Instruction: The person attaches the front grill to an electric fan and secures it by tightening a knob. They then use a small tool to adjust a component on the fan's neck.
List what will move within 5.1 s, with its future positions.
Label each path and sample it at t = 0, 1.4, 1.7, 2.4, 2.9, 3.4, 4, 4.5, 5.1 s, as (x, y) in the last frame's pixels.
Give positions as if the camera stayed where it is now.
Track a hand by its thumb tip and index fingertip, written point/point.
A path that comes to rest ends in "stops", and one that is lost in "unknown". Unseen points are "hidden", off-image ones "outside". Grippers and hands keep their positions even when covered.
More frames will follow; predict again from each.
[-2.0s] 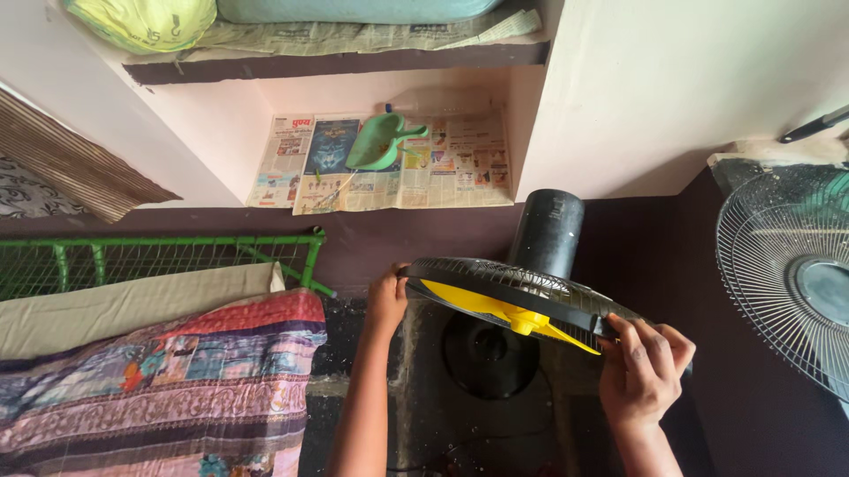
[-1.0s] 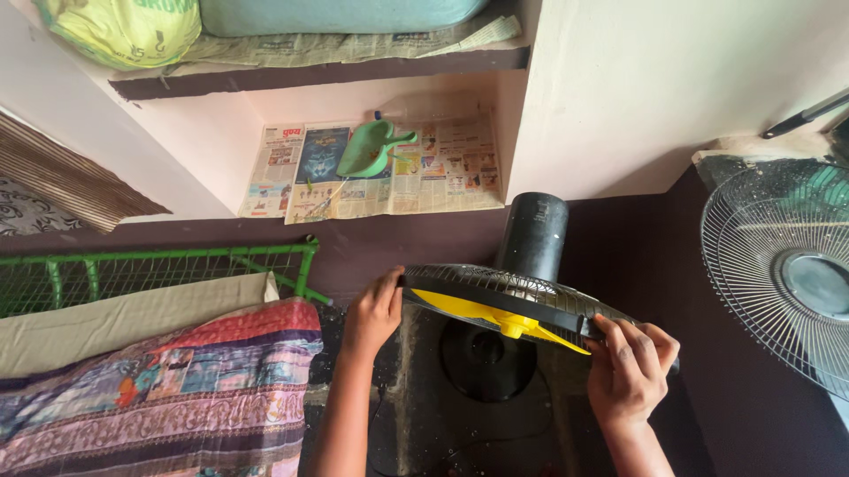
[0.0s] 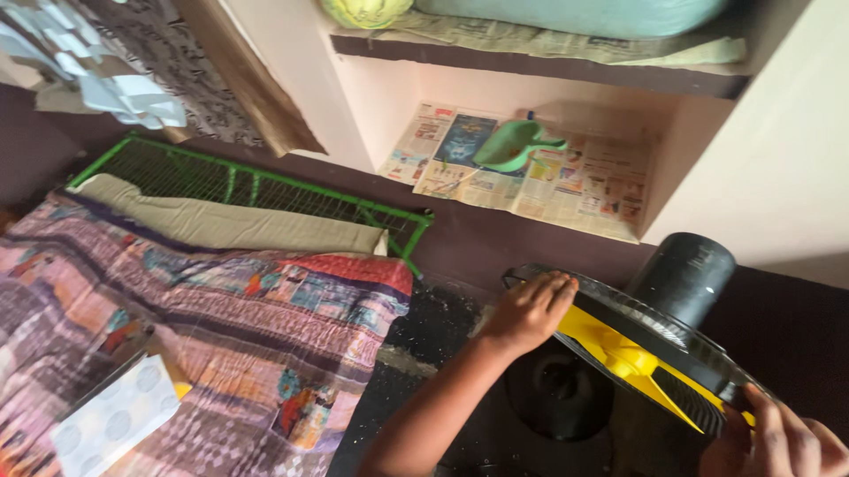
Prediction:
black plastic fan guard rim: (637, 338) (673, 386) (681, 392) (662, 395) (656, 378) (657, 380) (654, 379) (653, 374) (660, 377)
left hand: (563, 295)/(567, 283) (657, 373)/(670, 359) (655, 376)/(670, 362) (682, 410)/(708, 393) (708, 433)/(710, 391) (726, 432)/(735, 415) (725, 439)/(735, 410) (702, 429)/(721, 395) (706, 424)/(722, 402)
right hand: (740, 405)/(760, 397) (721, 420)/(755, 415) (711, 429)/(755, 419) (691, 435)/(743, 449) (716, 445)/(738, 434) (722, 458)/(733, 451) (716, 456)/(731, 454) (714, 447)/(737, 434) (726, 442)/(763, 426)

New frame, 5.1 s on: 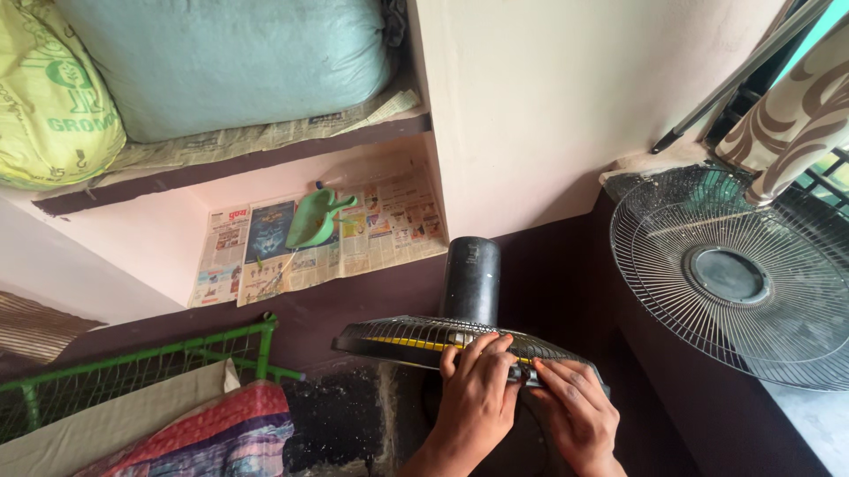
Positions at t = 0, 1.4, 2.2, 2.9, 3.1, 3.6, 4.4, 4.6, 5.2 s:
black plastic fan guard rim: (470, 366) (468, 348) (481, 351) (507, 350) (507, 347) (515, 344) (495, 351) stops
small dark screw: hidden outside outside outside outside outside (556, 345) (550, 344) hidden
left hand: (516, 381)/(512, 359) (519, 356)/(513, 338) (535, 358)/(525, 337) (541, 356)/(533, 334) (537, 354)/(527, 331) (538, 349)/(532, 328) (549, 357)/(537, 336) (548, 357)/(536, 337) (544, 363)/(536, 329)
right hand: (532, 387)/(540, 361) (589, 391)/(614, 357) (598, 378)/(608, 364) (675, 392)/(681, 373) outside outside (571, 356)/(574, 347) (565, 355)/(566, 344) (570, 362)/(560, 343)

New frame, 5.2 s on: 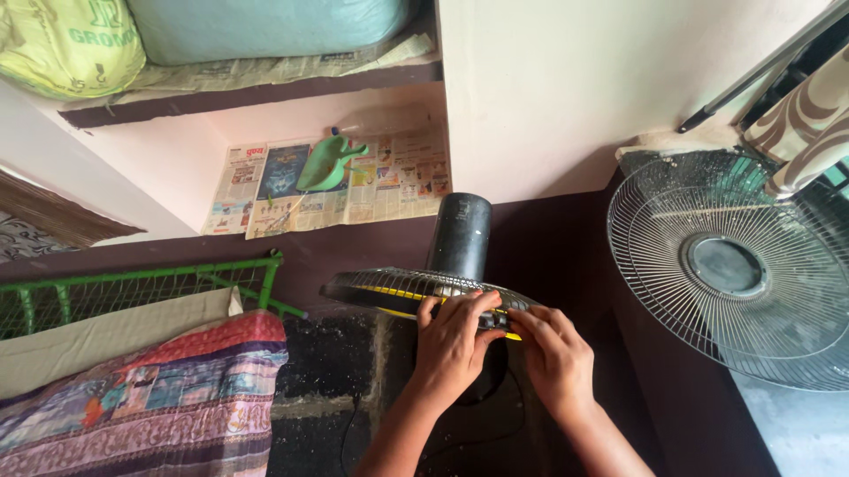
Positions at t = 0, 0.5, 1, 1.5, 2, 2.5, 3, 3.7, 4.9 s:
black plastic fan guard rim: (448, 313) (453, 314) (450, 312) (453, 314) (454, 313) (455, 313) (432, 311) (426, 315) (459, 329)
small dark screw: hidden hidden hidden hidden hidden hidden (526, 347) (511, 339) hidden
left hand: (499, 328)/(493, 294) (504, 332)/(497, 311) (499, 332)/(477, 293) (494, 336)/(491, 299) (499, 331)/(493, 308) (501, 331)/(495, 308) (495, 333)/(485, 311) (488, 341)/(481, 315) (495, 349)/(497, 302)
right hand: (526, 330)/(518, 311) (527, 323)/(522, 317) (521, 319)/(518, 316) (516, 313)/(513, 310) (521, 317)/(522, 309) (519, 332)/(521, 326) (524, 362)/(531, 352) (521, 353)/(524, 341) (513, 349)/(523, 334)

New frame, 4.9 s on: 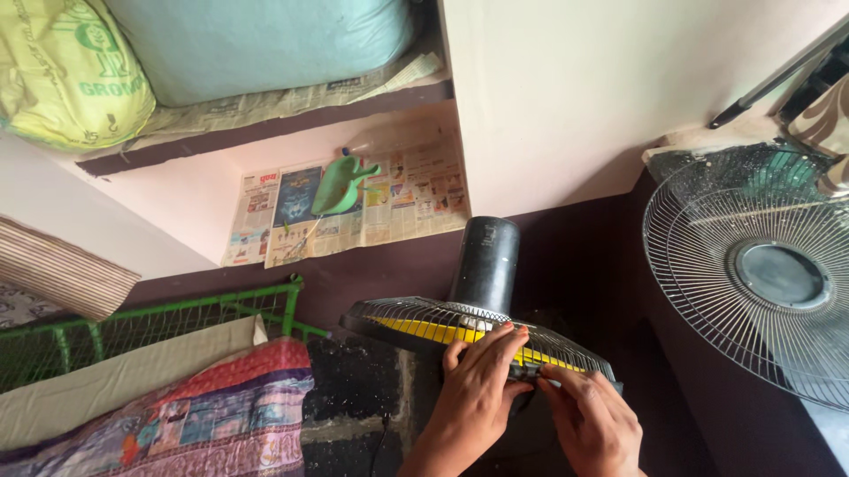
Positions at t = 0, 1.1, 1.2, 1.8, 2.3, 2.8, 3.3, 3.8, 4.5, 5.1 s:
black plastic fan guard rim: (483, 363) (482, 356) (483, 356) (486, 350) (476, 354) stops
left hand: (523, 382)/(522, 333) (533, 379)/(533, 356) (532, 380)/(531, 353) (529, 370)/(527, 338) (537, 373)/(535, 355) (532, 365)/(530, 355) (524, 358)/(525, 353) (497, 351)/(500, 339) (519, 349)/(522, 334) (507, 366)/(506, 358)
right hand: (543, 382)/(553, 367) (543, 381)/(559, 360) (543, 380)/(560, 359) (586, 390)/(569, 376) (557, 371)/(550, 360) (539, 364)/(542, 354) (538, 374)/(542, 362) (521, 378)/(532, 365) (527, 363)/(542, 351) (517, 354)/(528, 343)

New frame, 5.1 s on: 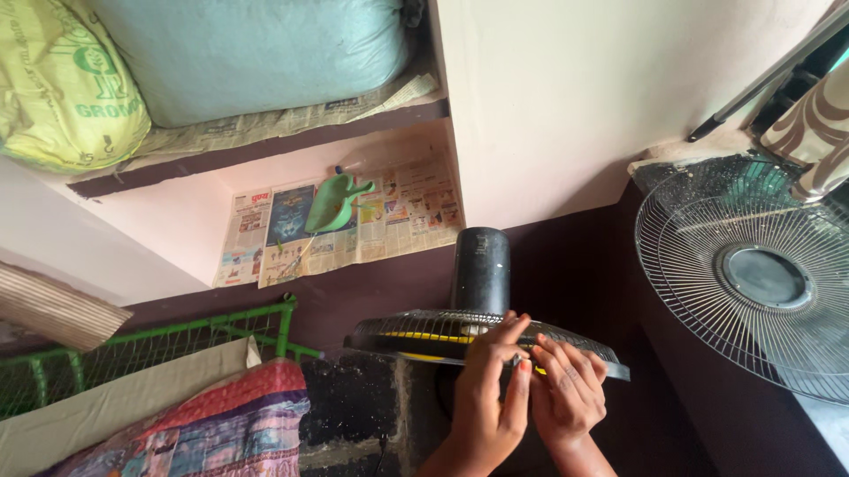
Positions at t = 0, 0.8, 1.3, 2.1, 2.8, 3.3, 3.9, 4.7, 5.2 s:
black plastic fan guard rim: (486, 354) (468, 359) (471, 360) (473, 362) (476, 357) (472, 360) (477, 354) (551, 364) (485, 348)
left hand: (523, 366)/(521, 357) (506, 373)/(501, 359) (501, 375)/(509, 364) (507, 374)/(500, 367) (508, 379)/(507, 361) (491, 381)/(487, 368) (457, 358)/(455, 345) unknown
right hand: (530, 355)/(540, 344) (509, 364)/(529, 353) (504, 366)/(528, 354) (501, 369)/(524, 355) (505, 368)/(524, 354) (501, 380)/(517, 358) (492, 370)/(506, 351) (502, 364)/(500, 349) (529, 368)/(550, 348)

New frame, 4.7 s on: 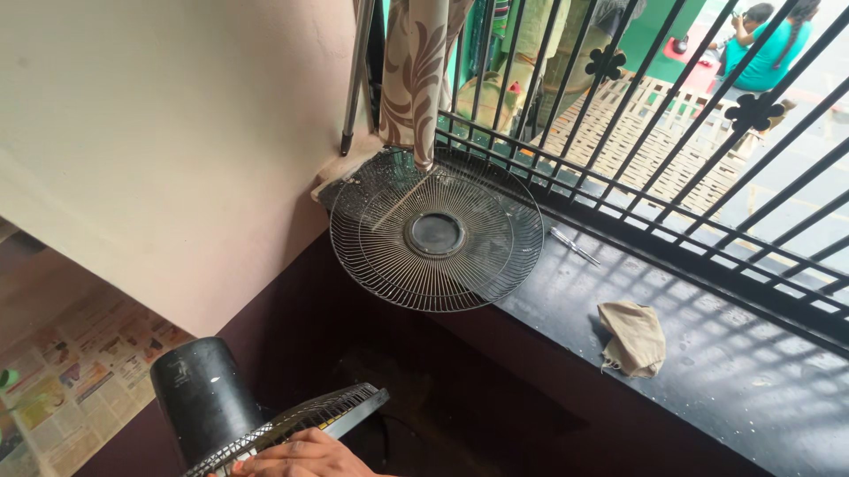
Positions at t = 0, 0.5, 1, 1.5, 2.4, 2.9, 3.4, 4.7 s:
black plastic fan guard rim: (312, 440) outside outside outside outside outside outside outside
clear-handled tester screwdriver: (573, 245) (573, 245) (573, 245) (573, 245) (573, 245) (557, 228) (369, 381) outside
right hand: outside/(250, 476) (291, 466)/(293, 433) (284, 476)/(276, 444) (290, 471)/(294, 432) (471, 304)/(471, 289) (568, 241)/(570, 238) (415, 369)/(407, 355) outside/(273, 461)

